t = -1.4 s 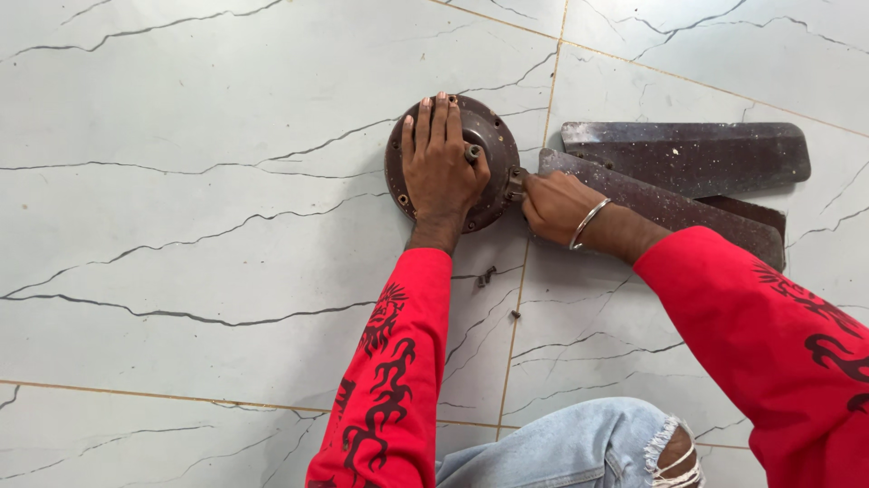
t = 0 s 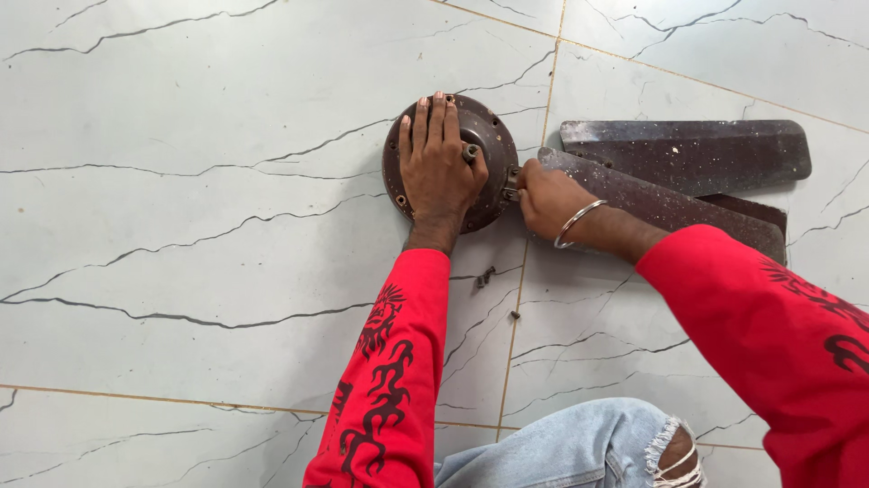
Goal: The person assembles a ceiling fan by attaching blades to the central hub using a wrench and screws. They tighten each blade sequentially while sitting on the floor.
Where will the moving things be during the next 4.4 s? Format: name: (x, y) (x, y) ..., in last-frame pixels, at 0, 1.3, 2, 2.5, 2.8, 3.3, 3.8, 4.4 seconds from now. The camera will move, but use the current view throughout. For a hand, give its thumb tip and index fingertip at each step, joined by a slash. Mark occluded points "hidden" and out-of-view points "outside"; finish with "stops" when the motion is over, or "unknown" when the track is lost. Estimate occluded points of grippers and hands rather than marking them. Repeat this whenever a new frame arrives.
right hand: (524, 190)/(529, 183) (526, 199)/(526, 212) (531, 197)/(535, 191) (527, 198)/(525, 208) (529, 202)/(535, 202) (530, 194)/(533, 199) (527, 202)/(522, 200) (509, 204)/(522, 192)

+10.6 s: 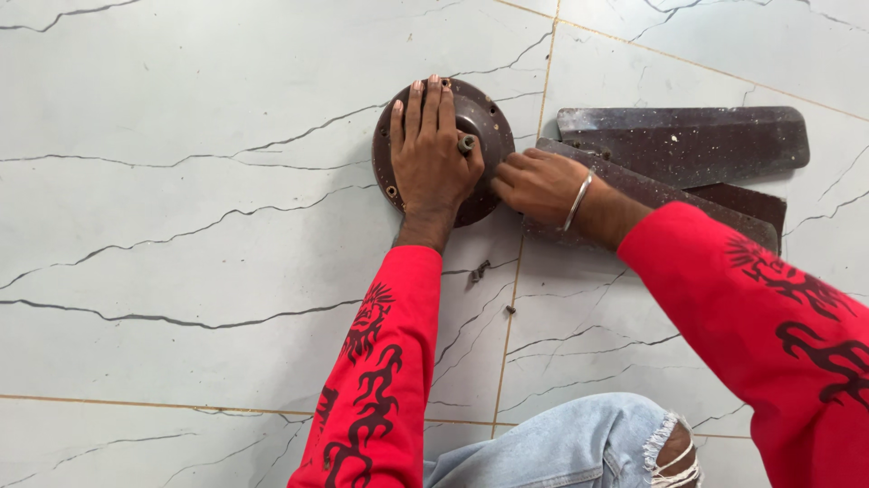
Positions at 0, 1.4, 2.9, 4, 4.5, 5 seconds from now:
stubby screwdriver: hidden (513, 173) (526, 174) (530, 189) (515, 221) (560, 161)
small dark screw: hidden (501, 182) (505, 185) (506, 187) (498, 222) (475, 275)
right hand: (518, 192)/(514, 184) (506, 185)/(516, 180) (513, 190)/(531, 184) (510, 196)/(513, 178) (495, 230)/(496, 219) (547, 161)/(543, 158)

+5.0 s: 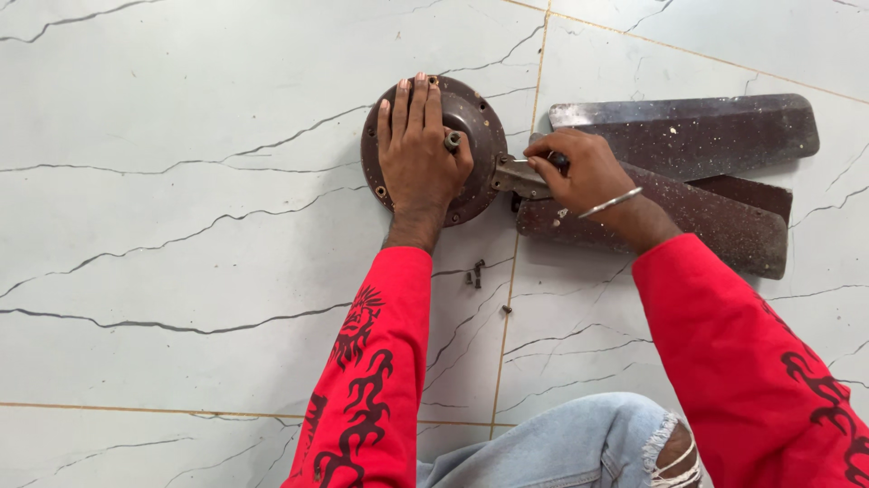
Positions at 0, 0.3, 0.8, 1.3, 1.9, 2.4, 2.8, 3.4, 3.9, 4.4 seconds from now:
stubby screwdriver: (547, 160) (527, 156) (518, 156) (516, 156) hidden hidden hidden hidden (521, 153) hidden
right hand: (534, 160)/(530, 158) (519, 154)/(521, 152) (520, 153)/(524, 150) (523, 155)/(530, 162) (519, 165)/(523, 153) (517, 150)/(532, 159) (517, 160)/(524, 168) (532, 155)/(551, 140) (523, 152)/(530, 159) (517, 168)/(536, 171)

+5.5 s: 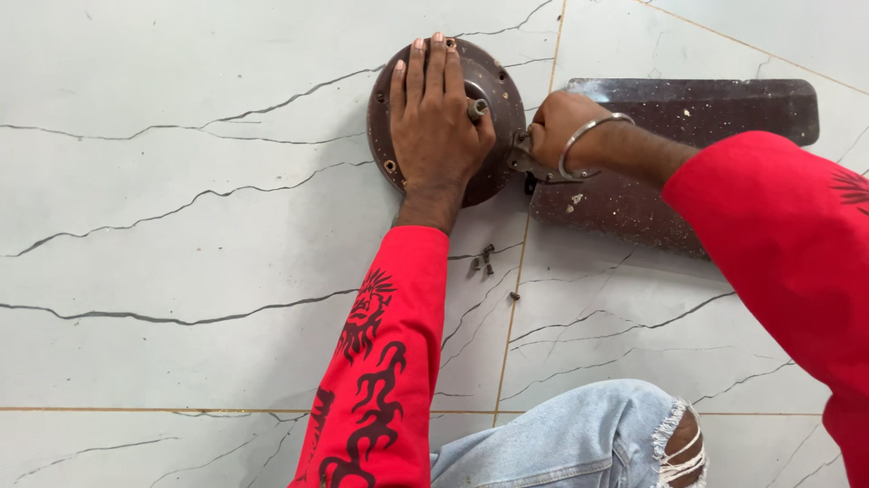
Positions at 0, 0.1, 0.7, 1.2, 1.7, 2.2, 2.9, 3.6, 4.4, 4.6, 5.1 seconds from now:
right hand: (538, 140)/(550, 151) (539, 137)/(549, 139) (534, 137)/(545, 158) (543, 139)/(566, 137) (542, 139)/(554, 130) (537, 140)/(556, 149) (539, 131)/(549, 151) (543, 145)/(544, 140) (541, 141)/(550, 137) (541, 136)/(548, 132) (545, 140)/(555, 143)

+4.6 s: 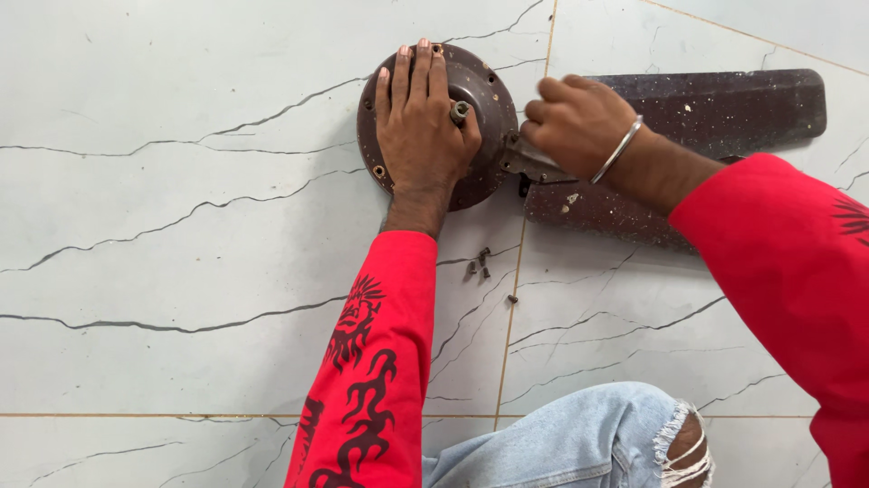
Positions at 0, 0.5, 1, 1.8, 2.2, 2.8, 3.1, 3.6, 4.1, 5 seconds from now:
right hand: (532, 135)/(540, 130) (537, 139)/(548, 141) (525, 133)/(530, 127) (509, 138)/(525, 145) (514, 141)/(526, 138) (508, 139)/(528, 142) (509, 141)/(521, 138) (514, 144)/(511, 139) (511, 141)/(512, 138) (508, 134)/(522, 136)

